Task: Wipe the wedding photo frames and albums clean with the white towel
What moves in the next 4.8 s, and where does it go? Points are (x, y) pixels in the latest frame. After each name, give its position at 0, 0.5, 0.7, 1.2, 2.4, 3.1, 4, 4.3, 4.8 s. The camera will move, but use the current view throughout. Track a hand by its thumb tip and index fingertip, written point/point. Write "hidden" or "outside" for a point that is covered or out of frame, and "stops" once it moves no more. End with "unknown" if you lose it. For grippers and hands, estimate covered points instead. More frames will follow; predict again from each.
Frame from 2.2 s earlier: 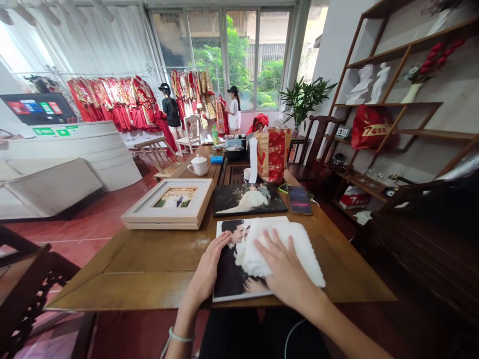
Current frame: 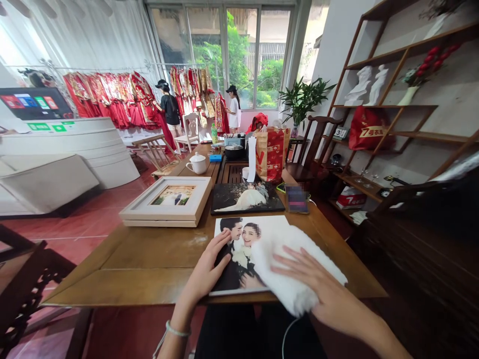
white towel: (296, 265) (276, 230) (274, 286) (286, 220) (259, 255) (270, 257) (241, 221) (235, 219) (282, 258)
right hand: (313, 298)/(272, 269) (278, 254)/(253, 231) (294, 317)/(246, 285) (284, 238)/(263, 218) (262, 284)/(233, 251) (259, 282)/(242, 251) (239, 232)/(225, 225) (234, 230)/(219, 221) (300, 286)/(260, 258)

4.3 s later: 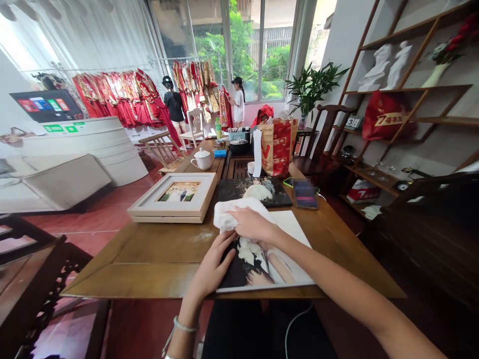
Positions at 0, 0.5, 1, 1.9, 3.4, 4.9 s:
white towel: (241, 215) (292, 256) (287, 217) (299, 239) (282, 287) (264, 220)
right hand: (239, 227)/(224, 217) (310, 286)/(268, 256) (297, 238)/(269, 219) (308, 266)/(271, 237) (295, 333)/(246, 279) (253, 237)/(243, 221)

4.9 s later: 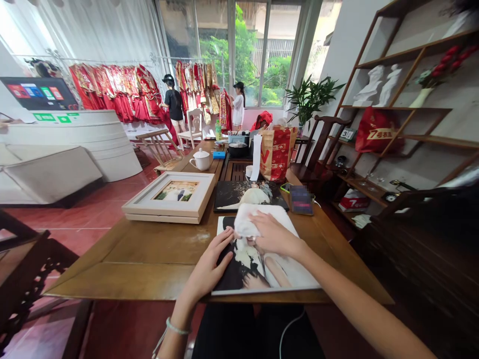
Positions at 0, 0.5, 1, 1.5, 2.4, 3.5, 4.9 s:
white towel: (263, 223) (275, 224) (294, 301) (288, 225) (291, 226) (276, 223) (298, 231)
right hand: (252, 240)/(243, 223) (264, 239)/(250, 223) (309, 343)/(265, 301) (286, 245)/(264, 220) (296, 246)/(269, 222) (274, 244)/(252, 221) (297, 254)/(272, 228)

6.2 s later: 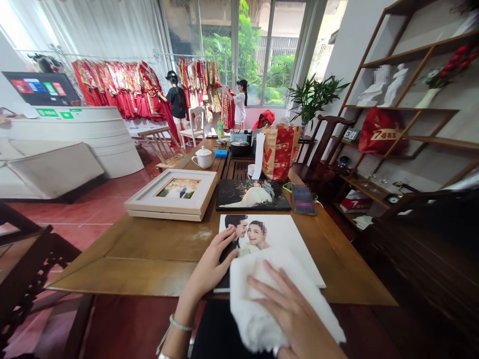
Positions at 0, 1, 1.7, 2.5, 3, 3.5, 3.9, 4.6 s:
white towel: (278, 297) (295, 226) (260, 218) (296, 253) (277, 254) (305, 238) (296, 234) (287, 224)
right hand: (280, 334)/(246, 301) (296, 243)/(276, 221) (260, 230)/(243, 216) (309, 276)/(270, 250) (287, 280)/(253, 252) (313, 261)/(279, 235) (303, 259)/(272, 232) (294, 245)/(266, 223)

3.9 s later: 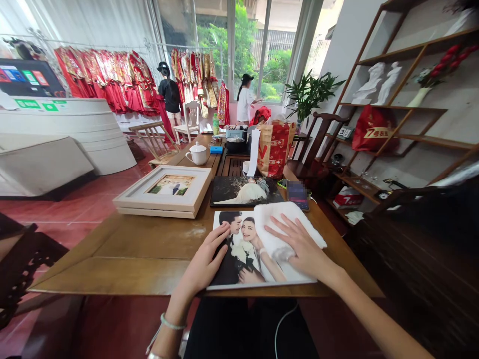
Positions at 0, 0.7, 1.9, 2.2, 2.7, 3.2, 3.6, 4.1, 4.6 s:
white towel: (288, 230) (279, 221) (265, 240) (271, 273) (248, 278) (287, 231) (226, 216) (281, 215) (282, 262)
right hand: (294, 255)/(264, 229) (286, 242)/(258, 220) (264, 266)/(238, 234) (286, 310)/(242, 269) (228, 312)/(223, 263) (279, 249)/(265, 230) (223, 232)/(209, 220) (274, 230)/(263, 210) (294, 295)/(256, 259)

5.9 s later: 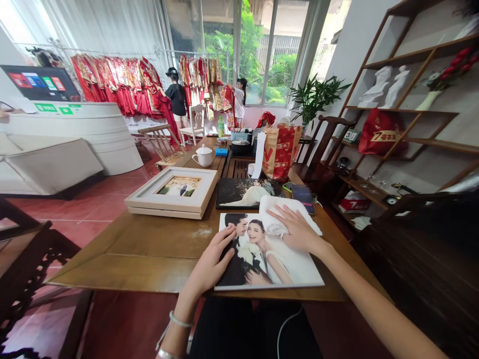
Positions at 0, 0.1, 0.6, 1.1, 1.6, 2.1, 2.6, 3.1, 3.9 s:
white towel: (287, 217) (288, 218) (315, 281) (286, 219) (284, 262) (267, 249) (290, 232) (258, 303) (237, 215)
left hand: (234, 248)/(240, 231) (234, 248)/(240, 231) (233, 248)/(241, 231) (234, 248)/(241, 231) (235, 249)/(242, 231) (233, 244)/(242, 232) (231, 244)/(240, 230) (228, 239)/(239, 230) (238, 250)/(241, 234)
right hand: (288, 236)/(268, 214) (287, 235)/(268, 214) (329, 322)/(285, 272) (281, 237)/(264, 216) (294, 298)/(257, 256) (270, 277)/(242, 241) (280, 250)/(266, 223) (244, 320)/(225, 296) (231, 227)/(221, 213)

